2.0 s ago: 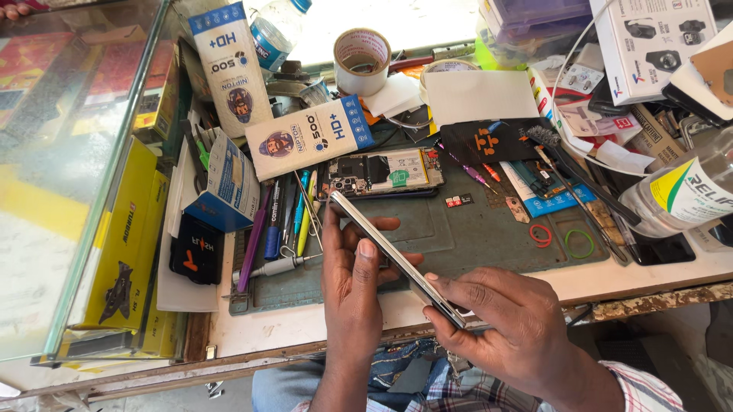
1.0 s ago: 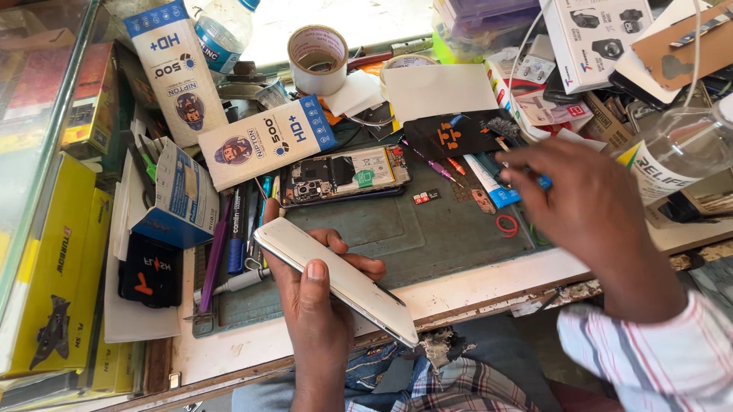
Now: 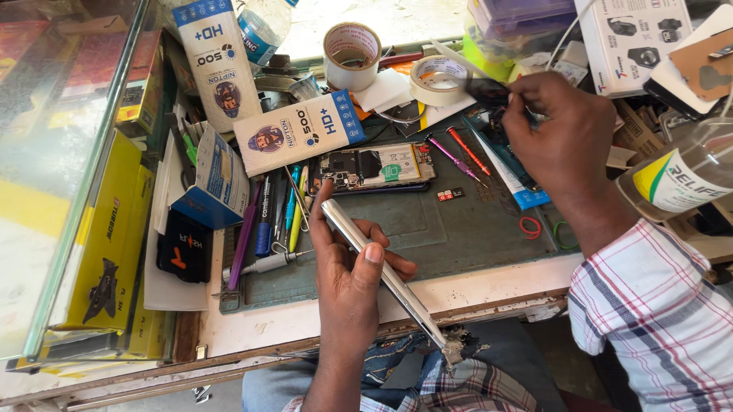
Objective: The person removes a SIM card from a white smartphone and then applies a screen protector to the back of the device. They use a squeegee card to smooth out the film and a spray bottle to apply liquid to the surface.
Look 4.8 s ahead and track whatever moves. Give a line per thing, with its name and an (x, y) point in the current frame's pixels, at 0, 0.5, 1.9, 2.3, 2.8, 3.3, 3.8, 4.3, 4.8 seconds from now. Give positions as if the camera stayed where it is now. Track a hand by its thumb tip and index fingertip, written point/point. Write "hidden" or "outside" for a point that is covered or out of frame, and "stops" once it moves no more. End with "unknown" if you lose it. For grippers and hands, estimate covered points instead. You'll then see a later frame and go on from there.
white smartphone: (384, 274) (377, 268) (374, 240) (383, 236) (387, 226) (388, 221) stops
black plastic film sheet with orange Flash print: (495, 94) (593, 133) (524, 258) (552, 205) (536, 245) (543, 217) (537, 235) (533, 233) (530, 225)
left hand: (377, 240)/(326, 188) (366, 239)/(307, 188) (383, 227)/(297, 199) (390, 219)/(317, 205) (402, 207)/(326, 189) (402, 202)/(330, 177) (404, 203)/(332, 177) (408, 204)/(332, 177) (411, 203)/(337, 176)
right hand: (516, 98)/(517, 95) (622, 156)/(642, 138) (466, 273)/(469, 250) (472, 255)/(483, 227) (473, 252)/(477, 231) (473, 246)/(479, 222) (472, 248)/(473, 228) (470, 246)/(474, 229) (469, 247)/(474, 219)

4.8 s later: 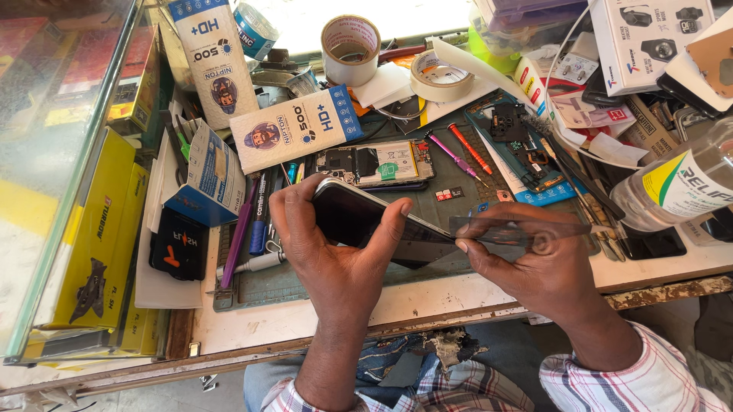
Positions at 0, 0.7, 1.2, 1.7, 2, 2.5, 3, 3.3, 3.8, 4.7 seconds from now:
white smartphone: (384, 222) (384, 223) (385, 225) (389, 224) (388, 223) (386, 223) (387, 223) (386, 224) (380, 232) (375, 239)
black plastic film sheet with orange Flash print: (529, 230) (507, 222) (536, 207) (529, 221) (532, 216) (531, 217) (523, 238) (516, 230) (576, 193) (556, 258)
left hand: (405, 205)/(328, 176) (399, 210)/(348, 175) (388, 207)/(339, 178) (392, 204)/(344, 176) (390, 203)/(342, 175) (389, 203)/(341, 175) (392, 204)/(342, 175) (392, 203)/(341, 174) (374, 209)/(324, 192) (362, 219)/(314, 206)
right hand: (467, 249)/(473, 220) (452, 238)/(457, 225) (469, 249)/(482, 210) (465, 251)/(472, 218) (463, 248)/(469, 229) (463, 248)/(467, 223) (459, 247)/(463, 219) (451, 251)/(451, 219) (505, 226)/(512, 203) (468, 264)/(475, 255)

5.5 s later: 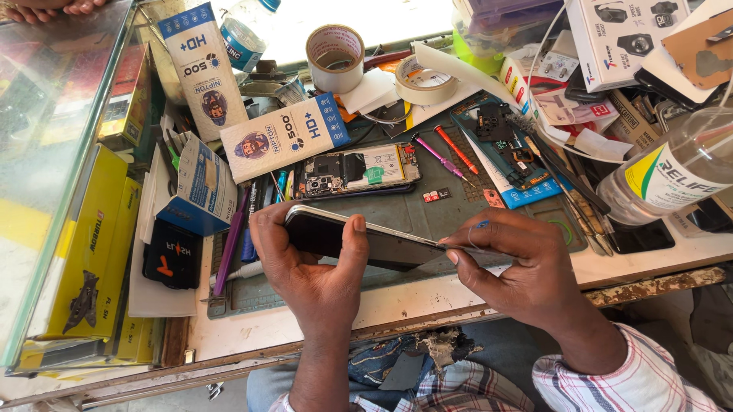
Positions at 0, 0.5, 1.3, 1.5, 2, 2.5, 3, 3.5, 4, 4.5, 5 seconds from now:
white smartphone: (365, 237) (365, 235) (365, 232) (365, 233) (365, 232) (365, 234) (357, 249) (345, 280) (352, 281) (369, 296) (299, 273)
black plastic film sheet with orange Flash print: (521, 257) (515, 257) (518, 237) (524, 230) (536, 216) (525, 200) (498, 312) (467, 385) (498, 394) (571, 403) (613, 368)
left hand: (359, 218)/(307, 205) (364, 216)/(310, 202) (367, 215)/(310, 199) (365, 211)/(312, 204) (363, 208)/(311, 202) (357, 207)/(308, 204) (341, 232)/(298, 230) (307, 302)/(256, 231) (350, 271)/(257, 228) (361, 272)/(269, 237) (290, 247)/(226, 217)
right hand: (454, 258)/(448, 242) (446, 255)/(447, 244) (449, 252)/(451, 239) (452, 251)/(456, 243) (452, 251)/(463, 240) (450, 250)/(460, 233) (452, 284)/(455, 263) (442, 331)/(437, 309) (454, 339)/(452, 318) (466, 351)/(471, 336) (508, 339)/(507, 330)

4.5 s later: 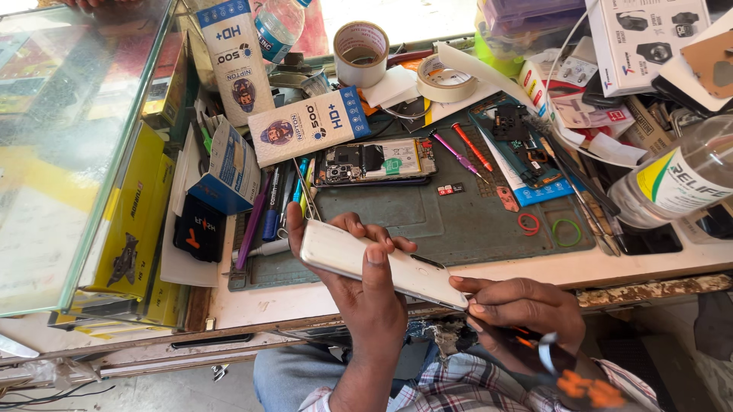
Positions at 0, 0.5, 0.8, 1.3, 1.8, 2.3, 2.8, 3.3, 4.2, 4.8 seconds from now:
white smartphone: (384, 267) (321, 242) (395, 326) outside outside outside outside outside outside outside
black plastic film sheet with orange Flash print: (567, 372) (609, 344) (631, 299) (599, 356) (607, 395) outside outside outside outside outside
left hand: (379, 242)/(295, 208) (316, 215)/(257, 188) (405, 304)/(423, 247) (458, 390)/(490, 365) (473, 399)/(501, 410) (480, 385)/(501, 411) (489, 386)/(507, 397) (493, 392)/(510, 401) (494, 385)/(512, 401) (496, 383)/(513, 395)
right hand: (471, 325)/(477, 309) (511, 316)/(511, 308) (520, 288)/(515, 271) (513, 363)/(507, 349) (516, 387)/(510, 374) (544, 401)/(515, 378) outside/(494, 400) outside/(487, 400) outside/(483, 399) outside/(483, 404)

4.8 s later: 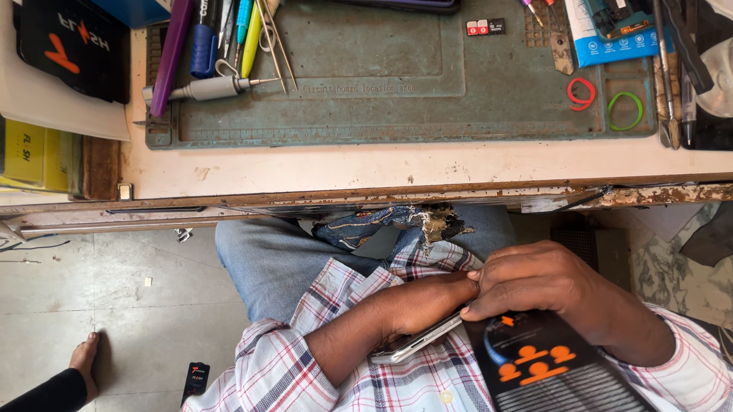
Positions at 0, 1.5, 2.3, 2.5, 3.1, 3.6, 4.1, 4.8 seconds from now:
white smartphone: (421, 336) (443, 307) (457, 304) (458, 298) (463, 298) (469, 305) (474, 309) (480, 300)
black plastic film sheet with orange Flash print: (544, 368) (559, 237) (576, 254) (577, 247) (560, 211) (572, 234) (562, 223) (590, 221)
left hand: (482, 280)/(492, 289) (445, 268)/(424, 244) (477, 288)/(454, 227) (478, 285)/(456, 227) (479, 298)/(459, 246) (492, 301)/(468, 242) (497, 309)/(475, 259) (513, 299)/(480, 249)
right hand: (500, 325)/(473, 308) (482, 295)/(484, 271) (483, 282)/(490, 276) (485, 280)/(492, 272) (493, 282)/(492, 258) (497, 281)/(501, 266) (501, 272)/(502, 257) (514, 274)/(516, 265)

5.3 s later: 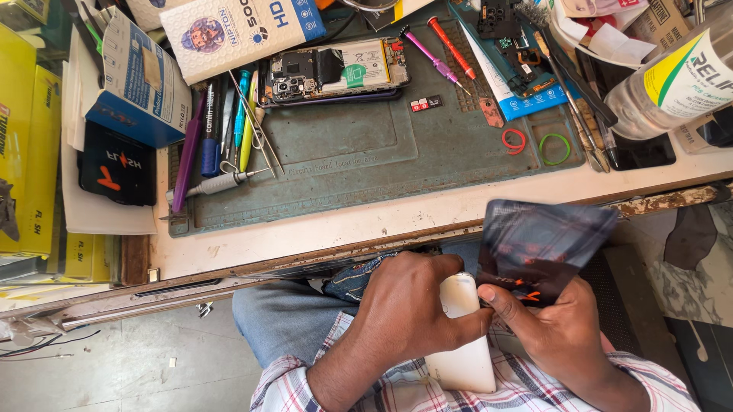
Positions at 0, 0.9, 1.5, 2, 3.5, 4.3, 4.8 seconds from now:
white smartphone: (460, 333) (474, 344) (474, 349) (471, 347) (469, 335) (468, 337) (468, 342)
black plastic film sheet with orange Flash print: (541, 250) (569, 254) (535, 270) (535, 254) (575, 253) (583, 288) (561, 274)
left hand: (485, 316)/(446, 297) (510, 324)/(469, 306) (507, 329)/(476, 310) (503, 327)/(468, 308) (498, 323)/(456, 294) (506, 343)/(460, 298) (507, 344)/(459, 301)
right hand: (490, 298)/(490, 284) (520, 306)/(522, 288) (511, 312)/(511, 287) (512, 306)/(507, 282) (502, 305)/(503, 299) (498, 317)/(497, 298) (502, 313)/(499, 290)

